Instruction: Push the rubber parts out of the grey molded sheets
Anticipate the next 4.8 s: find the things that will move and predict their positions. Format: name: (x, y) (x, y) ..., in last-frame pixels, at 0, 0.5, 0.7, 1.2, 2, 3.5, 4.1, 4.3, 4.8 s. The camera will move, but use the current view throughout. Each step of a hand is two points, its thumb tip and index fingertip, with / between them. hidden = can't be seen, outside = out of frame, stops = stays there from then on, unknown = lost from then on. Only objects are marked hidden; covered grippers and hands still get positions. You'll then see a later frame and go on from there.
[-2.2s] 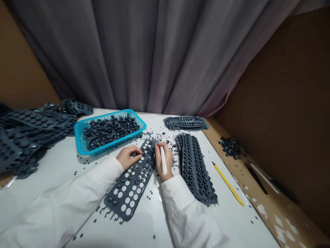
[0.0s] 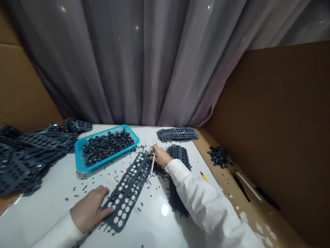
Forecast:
perforated grey rubber sheet: (129, 189) (124, 190) (116, 193) (109, 186) (130, 185) (131, 179) stops
white pen-like tool: (153, 163) (144, 163) (140, 175) (129, 186) (151, 156) (160, 153) (162, 156) (157, 153) (151, 157)
small black rubber part: hidden hidden hidden hidden hidden hidden (144, 135) (137, 139) hidden
left hand: (112, 205)/(111, 198) (116, 179)/(121, 170) (127, 162)/(129, 161) (118, 161)/(122, 165) (142, 153)/(148, 150) unknown
right hand: (150, 159)/(153, 153) (139, 154)/(144, 150) (131, 158)/(141, 155) (122, 168)/(138, 162) (152, 149)/(158, 151) (153, 149)/(153, 153) (154, 147)/(152, 151) (156, 146)/(155, 145) (157, 155)/(155, 152)

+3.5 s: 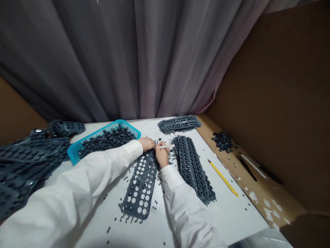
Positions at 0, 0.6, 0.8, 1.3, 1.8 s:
white pen-like tool: (166, 147) (169, 150) (163, 147) (156, 151) (158, 141)
small black rubber part: hidden (148, 131) (142, 137) hidden hidden
right hand: (158, 144)/(158, 148) (159, 141)/(157, 145) (161, 140)/(159, 139) (162, 149)/(160, 146) (161, 142)/(159, 138)

